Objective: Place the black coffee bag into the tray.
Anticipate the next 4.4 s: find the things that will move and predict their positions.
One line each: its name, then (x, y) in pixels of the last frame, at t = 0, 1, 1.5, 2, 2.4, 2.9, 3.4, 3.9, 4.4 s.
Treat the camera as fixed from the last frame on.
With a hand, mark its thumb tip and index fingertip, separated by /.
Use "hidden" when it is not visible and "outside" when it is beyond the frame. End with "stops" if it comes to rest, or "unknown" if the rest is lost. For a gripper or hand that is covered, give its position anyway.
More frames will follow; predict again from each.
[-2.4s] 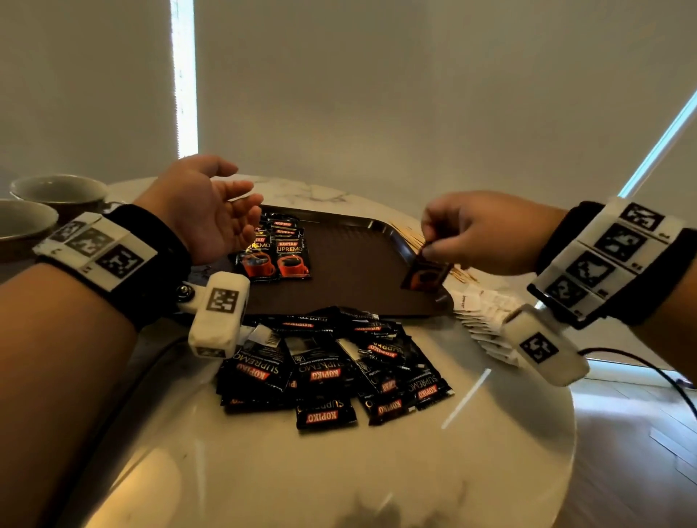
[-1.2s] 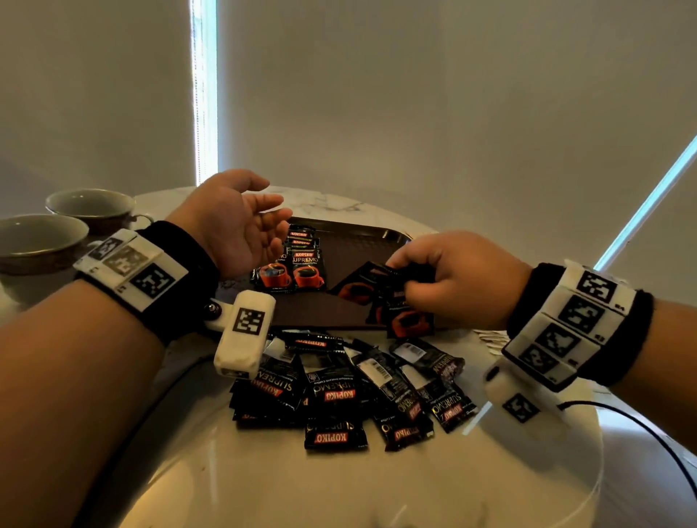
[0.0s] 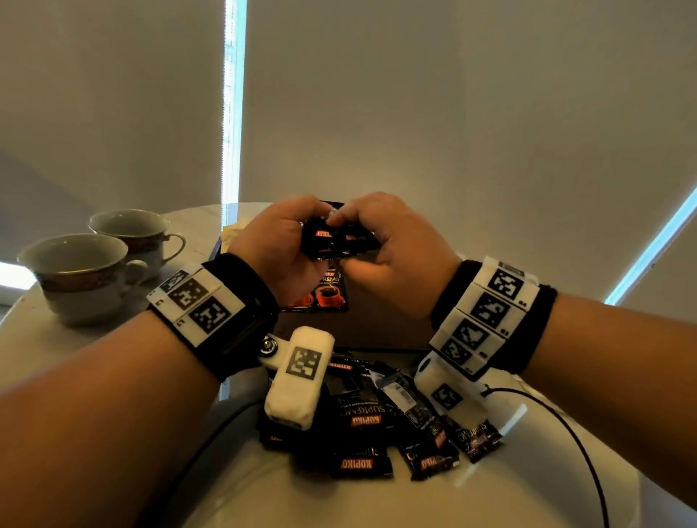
bunch of black coffee sachets: (335, 237) (301, 237) (307, 247) (348, 253) (309, 228) (307, 242) (346, 248) (290, 226) (295, 233)
small bunch of black coffee sachets: (475, 437) (464, 402) (441, 347) (375, 246) hidden hidden hidden hidden hidden
black coffee sachet with barcode: (409, 404) (409, 404) (409, 404) (409, 404) (409, 404) (435, 371) (369, 241) hidden hidden
small bunch of black coffee sachets: hidden hidden hidden hidden hidden (347, 366) (347, 366) (347, 366) (366, 352)
left hand: (334, 213)/(351, 213) (315, 216)/(321, 199) (329, 210)/(334, 213) (355, 197)/(388, 231) (309, 185)/(327, 201) (319, 203)/(329, 213) (363, 218)/(368, 228) (299, 189)/(299, 202) (300, 203)/(308, 207)
right hand: (343, 260)/(329, 223) (464, 423)/(412, 376) (453, 335)/(421, 322) (376, 238)/(351, 204) (373, 324)/(379, 287) (417, 367)/(411, 358) (352, 221)/(358, 222) (350, 403)/(319, 319) (373, 366)/(345, 347)

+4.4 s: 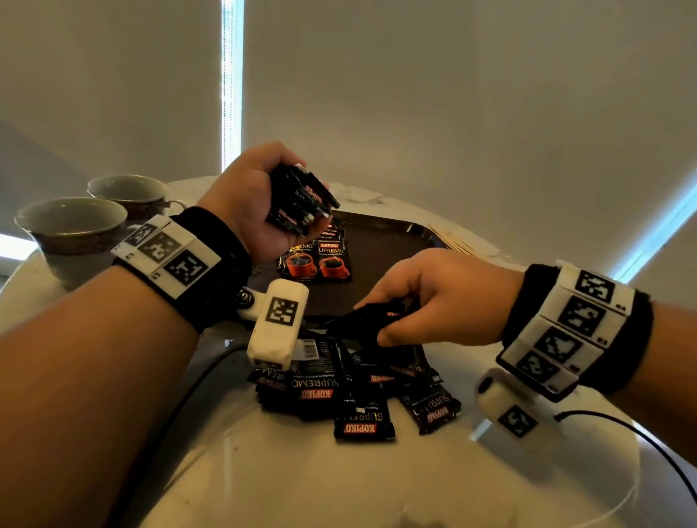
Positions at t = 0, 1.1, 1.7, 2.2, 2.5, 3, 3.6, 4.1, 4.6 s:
bunch of black coffee sachets: (298, 199) (323, 223) (305, 194) (298, 197) (274, 185) (265, 180) (258, 173) (260, 185) (248, 176)
small bunch of black coffee sachets: (370, 320) (408, 164) (331, 192) hidden hidden hidden hidden hidden hidden
left hand: (304, 166)/(312, 172) (341, 187)/(349, 193) (309, 144)/(343, 169) (299, 165)/(316, 164) (276, 151)/(283, 159) (270, 141)/(277, 153) (255, 126)/(285, 146) (263, 140)/(271, 154) (246, 130)/(256, 149)
right hand: (378, 334)/(350, 314) (432, 137)/(425, 136) (309, 223)/(321, 170) (331, 214)/(350, 193) (398, 443)/(357, 356) (330, 358)/(307, 308) (262, 209)/(259, 153) (352, 207)/(354, 214) (394, 286)/(375, 253)

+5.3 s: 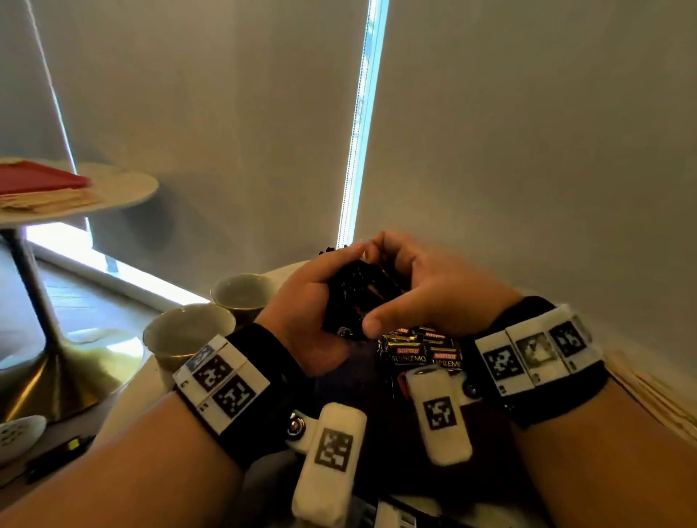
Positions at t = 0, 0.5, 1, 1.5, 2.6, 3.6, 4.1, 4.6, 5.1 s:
bunch of black coffee sachets: (359, 294) (369, 289) (364, 301) (349, 287) (310, 263) (315, 262) (320, 265) (324, 272) (339, 294)
black Kopiko coffee sachet: hidden hidden hidden hidden (376, 277) (336, 340) (333, 345) (337, 355) (337, 355)
left hand: (361, 248)/(394, 265) (354, 249)/(402, 267) (372, 264)/(400, 268) (346, 252)/(370, 267) (303, 232)/(330, 234) (305, 232)/(332, 235) (308, 234)/(337, 238) (316, 239)/(342, 246) (343, 261)/(374, 269)
right hand: (368, 337)/(364, 270) (368, 340)/(392, 271) (362, 350)/(374, 282) (376, 310)/(352, 254) (388, 288)/(401, 280) (353, 350)/(344, 347) (342, 343)/(344, 342) (370, 310)/(361, 287) (373, 289)/(359, 256)

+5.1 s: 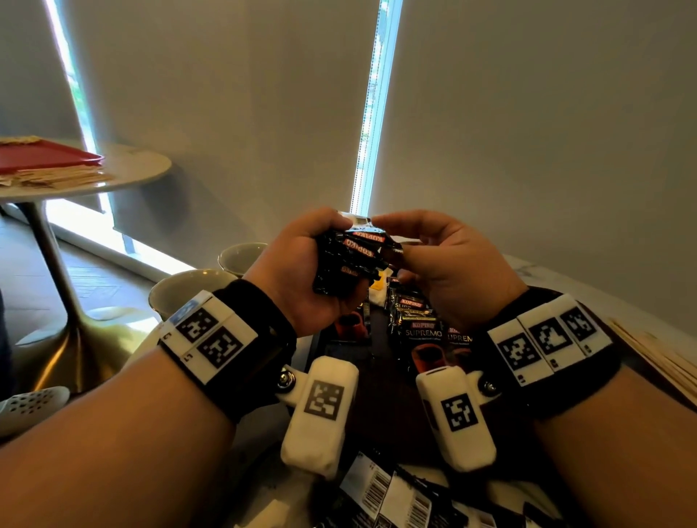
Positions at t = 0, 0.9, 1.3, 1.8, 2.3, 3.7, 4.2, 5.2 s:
bunch of black coffee sachets: (350, 259) (336, 258) (349, 269) (351, 274) (351, 279) (348, 264) (347, 261) (321, 240)
black Kopiko coffee sachet: (387, 253) (385, 276) (369, 308) (370, 316) (373, 319) (379, 332) stops
black Kopiko coffee sachet: hidden hidden hidden hidden hidden hidden (371, 255) (351, 314)
left hand: (355, 224)/(387, 234) (342, 218)/(345, 236) (357, 229)/(369, 254) (363, 237)/(374, 260) (363, 241)/(374, 264) (349, 230)/(363, 239) (348, 218)/(360, 235) (320, 195)/(336, 218)
right hand: (386, 253)/(371, 217) (400, 278)/(406, 268) (391, 299)/(390, 283) (392, 306)/(389, 292) (390, 293)/(393, 277) (372, 282)/(364, 235) (367, 268)/(358, 236) (373, 313)/(373, 301)

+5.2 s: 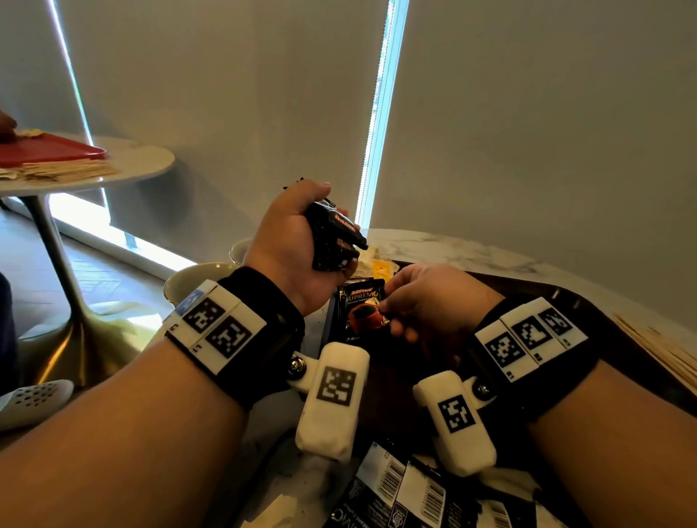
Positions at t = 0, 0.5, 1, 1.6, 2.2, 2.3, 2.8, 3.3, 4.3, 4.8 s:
bunch of black coffee sachets: (333, 234) (333, 234) (340, 237) (372, 269) (382, 252) (381, 253) (375, 245) (349, 246) (364, 287) (361, 286)
black Kopiko coffee sachet: hidden hidden hidden hidden hidden hidden (394, 234) (417, 244) (393, 318) (390, 321)
left hand: (332, 189)/(348, 213) (334, 189)/(346, 211) (340, 194)/(350, 213) (384, 208)/(416, 248) (384, 221)/(416, 241) (384, 229)/(413, 244) (370, 224)/(398, 237) (356, 227)/(371, 231) (380, 268)/(389, 275) (378, 270)/(385, 273)
right hand: (382, 307)/(382, 295) (378, 316)/(376, 296) (382, 301)/(379, 286) (370, 318)/(388, 248) (381, 289)/(404, 240) (380, 292)/(400, 241) (410, 272)/(389, 222) (423, 239)/(425, 222) (399, 304)/(392, 290) (403, 297)/(397, 295)

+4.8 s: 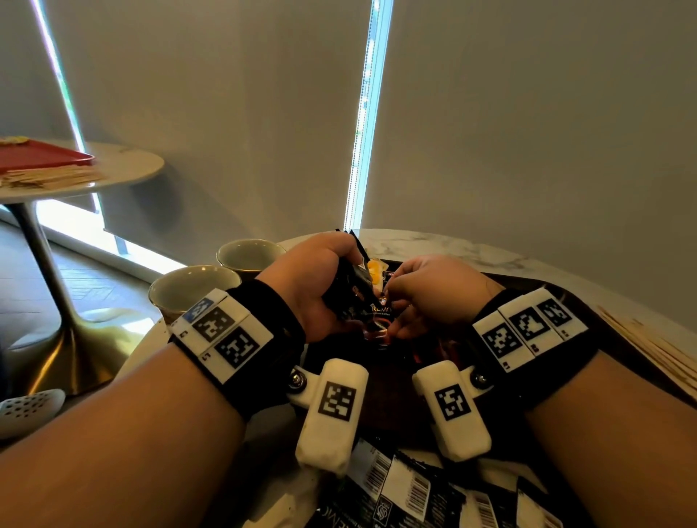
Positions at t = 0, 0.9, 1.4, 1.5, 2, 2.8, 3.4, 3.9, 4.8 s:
bunch of black coffee sachets: (348, 285) (331, 248) (329, 244) (330, 248) (338, 258) (338, 259) (331, 239) (322, 238) (323, 233)
black Kopiko coffee sachet: hidden hidden hidden hidden hidden (367, 226) (371, 280) (362, 289) (339, 315)
left hand: (364, 269)/(372, 272) (336, 226)/(350, 230) (335, 221)/(343, 221) (338, 224)/(346, 227) (342, 235)/(350, 240) (352, 220)/(363, 232) (342, 212)/(352, 220) (331, 210)/(335, 215) (324, 201)/(333, 205)
right hand: (391, 295)/(385, 293) (388, 310)/(379, 320) (383, 308)/(379, 320) (383, 310)/(378, 320) (377, 311)/(373, 324) (382, 233)/(371, 225) (376, 260)/(376, 260) (377, 284)/(379, 269) (365, 309)/(361, 296)

